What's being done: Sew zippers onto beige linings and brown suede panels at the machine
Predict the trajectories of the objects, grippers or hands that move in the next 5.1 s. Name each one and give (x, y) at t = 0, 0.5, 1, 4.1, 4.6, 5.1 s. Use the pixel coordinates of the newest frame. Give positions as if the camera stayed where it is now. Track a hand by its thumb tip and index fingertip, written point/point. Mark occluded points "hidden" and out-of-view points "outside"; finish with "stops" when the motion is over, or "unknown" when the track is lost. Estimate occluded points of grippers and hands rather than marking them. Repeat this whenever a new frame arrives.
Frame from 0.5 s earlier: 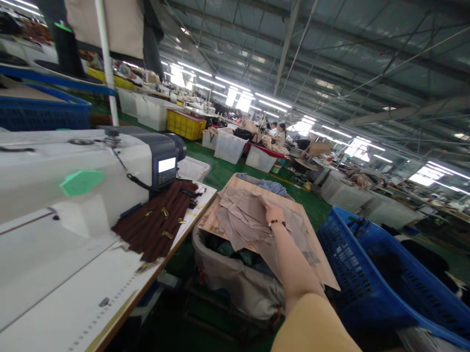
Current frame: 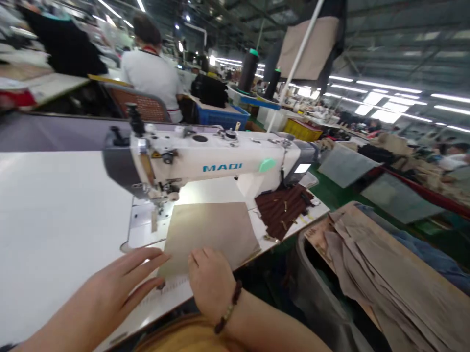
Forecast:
beige lining piece: (211, 233) (202, 233) (202, 237) hidden hidden (196, 235)
brown zipper: hidden hidden hidden (277, 199) (263, 190) (156, 252)
left hand: (156, 280)/(165, 259) (155, 267)/(157, 276) (152, 269)/(159, 270) unknown
right hand: (190, 268)/(188, 266) (203, 256)/(210, 267) (202, 259)/(209, 256) (280, 208)/(273, 206) (254, 190)/(248, 187) (162, 266)/(158, 269)

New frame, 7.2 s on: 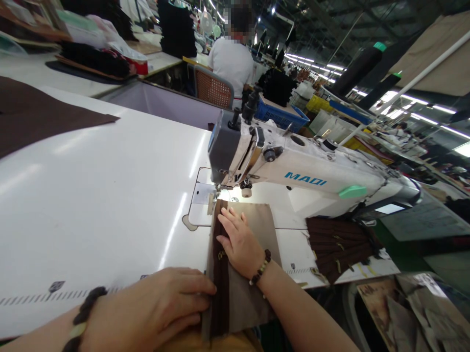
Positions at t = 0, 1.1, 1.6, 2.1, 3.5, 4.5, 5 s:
beige lining piece: (244, 274) (242, 262) (242, 263) (243, 261) (253, 223) (251, 215) (252, 225)
brown zipper: (220, 262) (222, 252) (218, 247) (219, 248) (220, 244) (221, 236) (219, 241)
brown suede panel with slit: (37, 115) (37, 115) (37, 115) (37, 115) (37, 115) (35, 192) (34, 237)
right hand: (222, 236)/(216, 217) (221, 225)/(215, 207) stops

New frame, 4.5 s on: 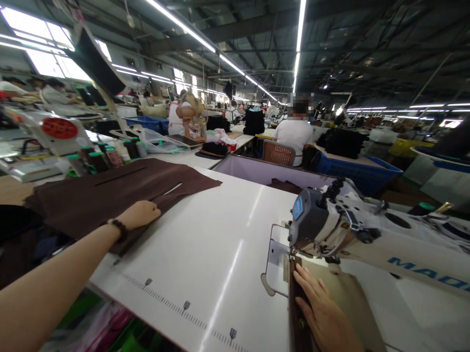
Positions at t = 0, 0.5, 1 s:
beige lining piece: (339, 298) (344, 315) outside
brown zipper: (300, 313) (299, 321) (301, 323)
brown suede panel with slit: (209, 234) (201, 260) (233, 270)

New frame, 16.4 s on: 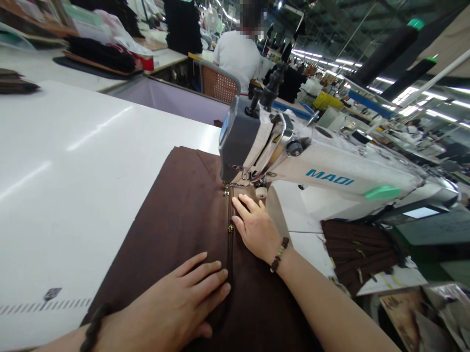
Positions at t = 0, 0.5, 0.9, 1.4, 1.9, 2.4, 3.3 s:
beige lining piece: (276, 213) (274, 202) (273, 197) (273, 195) (273, 199) (274, 203) (273, 203)
brown zipper: (230, 233) (230, 220) (230, 211) (230, 202) stops
brown suede panel with slit: (206, 249) (209, 236) (211, 225) (210, 216) (206, 214) stops
left hand: (225, 330)/(231, 291) (225, 296)/(231, 268) (225, 273)/(231, 252) (224, 248)/(230, 234) (220, 240)/(229, 231) (223, 252)/(230, 233) (224, 256)/(232, 232)
right hand: (234, 216)/(231, 199) (234, 203)/(231, 191) (235, 195)/(234, 197) (237, 193)/(237, 198) (236, 204)/(230, 198) (239, 219)/(228, 207) (240, 218)/(228, 207)

